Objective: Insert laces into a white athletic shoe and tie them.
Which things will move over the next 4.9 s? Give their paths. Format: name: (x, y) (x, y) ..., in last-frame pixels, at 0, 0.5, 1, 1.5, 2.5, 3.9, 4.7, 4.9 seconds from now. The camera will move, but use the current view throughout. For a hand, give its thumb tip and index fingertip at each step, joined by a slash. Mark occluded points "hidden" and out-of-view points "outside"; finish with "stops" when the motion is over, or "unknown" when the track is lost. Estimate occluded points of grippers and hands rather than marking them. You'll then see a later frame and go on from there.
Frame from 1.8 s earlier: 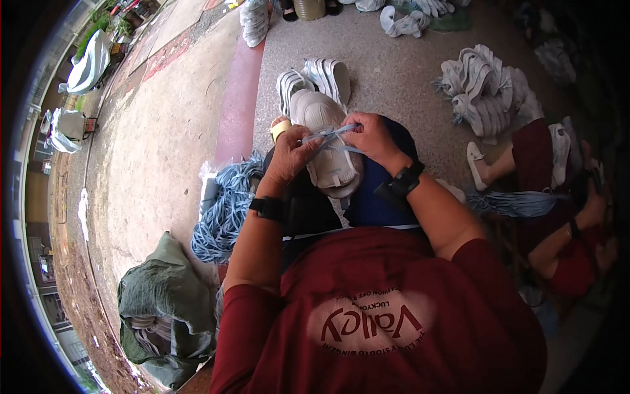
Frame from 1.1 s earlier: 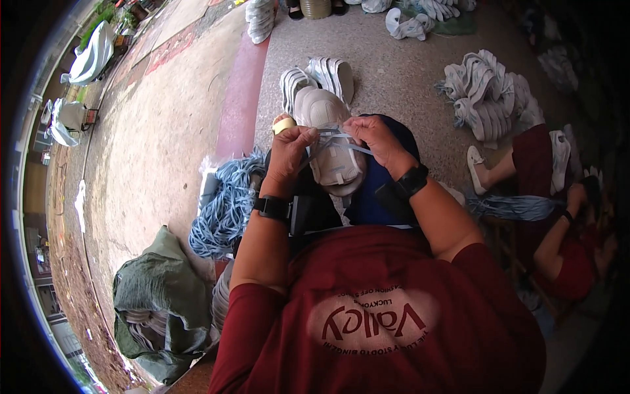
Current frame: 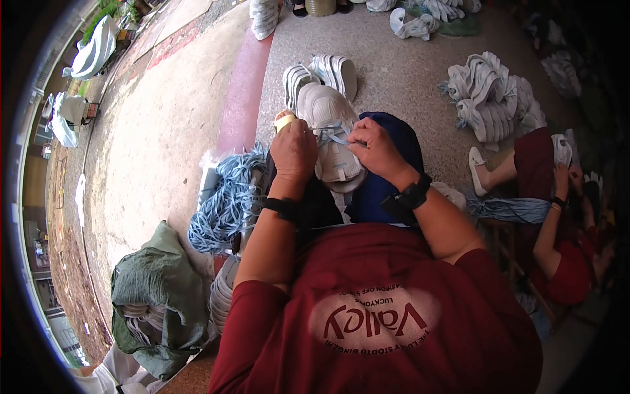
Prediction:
left hand: (308, 131)/(304, 134) (316, 138)/(314, 143) (328, 146)/(312, 148) (332, 144)/(325, 135) (289, 187)/(287, 183) (322, 136)/(319, 137) (208, 253)/(208, 251) (188, 277)/(188, 275)
right hand: (349, 148)/(350, 143) (353, 137)/(360, 143) (352, 133)/(359, 145) (410, 131)/(415, 122) (404, 158)/(407, 152) (387, 154)/(394, 156) (487, 215)/(485, 217) (502, 240)/(500, 243)

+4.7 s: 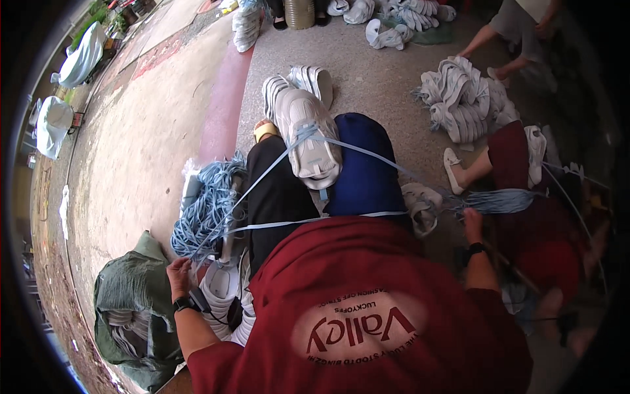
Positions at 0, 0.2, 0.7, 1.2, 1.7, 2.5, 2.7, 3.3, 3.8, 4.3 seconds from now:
light blue shoelace: (308, 133) (309, 132) (311, 132) (309, 132) (305, 131) (299, 132) stops
white athletic shoe upper: (310, 140) (310, 140) (310, 140) (310, 140) (307, 138) (297, 139) (298, 139) stops
left hand: (191, 259)/(191, 256) (172, 284)/(172, 282) (185, 265)/(188, 272) (289, 155)/(283, 162) (284, 155)/(279, 158) (279, 154)/(273, 158) stops
right hand: (464, 209)/(463, 211) (482, 232)/(481, 236) (444, 197)/(446, 199) (333, 134)/(340, 132) (323, 127)/(329, 127) (312, 130)/(314, 126) (312, 128)/(314, 128) (308, 143)/(311, 138) (310, 138)/(313, 137) (310, 136)/(313, 137)

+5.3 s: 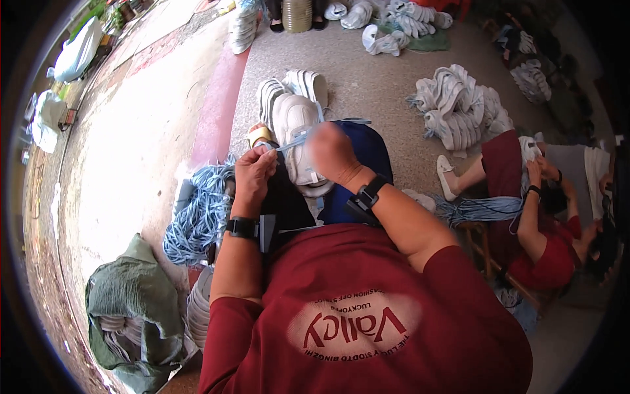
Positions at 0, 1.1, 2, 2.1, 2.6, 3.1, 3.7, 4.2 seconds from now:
light blue shoelace: (297, 141) (294, 142) (284, 143) (285, 144) (308, 135) (326, 143) (304, 142) (305, 142)
left hand: (273, 150)/(272, 155) (293, 146)/(288, 149) (286, 153)/(289, 150) (285, 154)/(288, 151) (287, 147)/(285, 148) (314, 145)/(311, 143) (170, 213)/(169, 214) (242, 174)/(237, 168)
right hand: (315, 148)/(311, 143) (310, 142)/(302, 138) (294, 153)/(296, 152) (293, 154)/(295, 153) (361, 105)/(357, 112) (351, 116)/(348, 129) (454, 136)/(453, 143) (347, 151)/(346, 135)

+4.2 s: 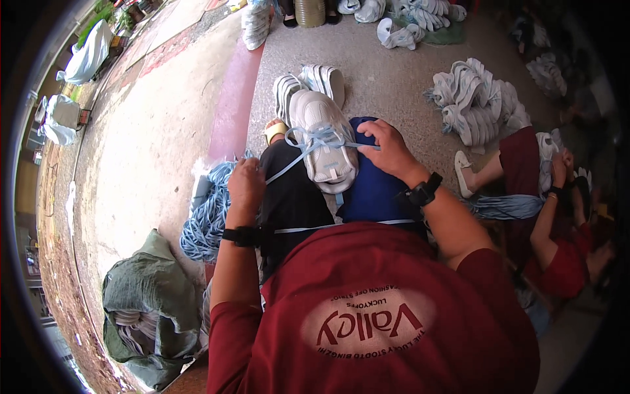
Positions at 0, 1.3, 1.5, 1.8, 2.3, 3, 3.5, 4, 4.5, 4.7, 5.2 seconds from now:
left hand: (259, 171)/(255, 165) (289, 152)/(285, 154) (296, 147)/(293, 150) (273, 143)/(274, 149) (306, 159)/(298, 153) (254, 189)/(253, 190) (236, 200)/(234, 197) (252, 190)/(248, 178) (227, 213)/(228, 211) (202, 255)/(202, 254) (210, 264)/(211, 268)
right hand: (366, 148)/(365, 132) (347, 124)/(352, 125) (337, 127)/(339, 132) (344, 129)/(346, 138) (420, 124)/(426, 120) (450, 142)/(452, 141) (446, 169)/(447, 170) (458, 194)/(456, 198) (467, 234)/(466, 239) (467, 248)/(466, 253) (451, 205)/(455, 208)

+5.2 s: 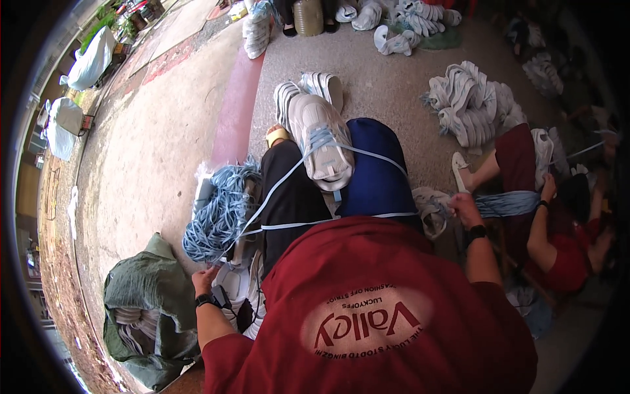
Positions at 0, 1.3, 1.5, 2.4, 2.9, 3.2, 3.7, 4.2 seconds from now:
left hand: (212, 265)/(212, 269) (302, 154)/(297, 161) (303, 154)/(299, 161) (310, 148)/(306, 150) (321, 157)/(315, 157) (313, 147)/(312, 146) (315, 148)/(313, 140) (314, 150)/(313, 150)
right hand: (448, 203)/(452, 206) (335, 133)/(343, 136) (335, 135)/(342, 137) (341, 150)/(343, 149) (325, 149)/(326, 149) (323, 149)/(325, 144) (353, 136)/(353, 138) (340, 143)/(342, 138)

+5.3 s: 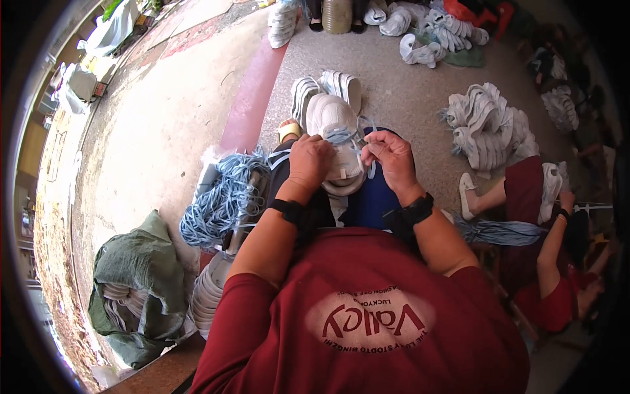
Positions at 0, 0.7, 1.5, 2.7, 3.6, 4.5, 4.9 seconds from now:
left hand: (330, 149)/(328, 151) (324, 154)/(321, 156) (335, 152)/(335, 151) (378, 227)/(374, 220) (342, 197)/(335, 198) (315, 146)/(314, 148) (314, 133)/(314, 139)
right hand: (369, 144)/(366, 143) (381, 152)/(379, 150) (380, 151)/(378, 150) (355, 150)/(356, 151) (353, 148)/(352, 147) (349, 160)/(347, 153) (343, 152)/(340, 155)

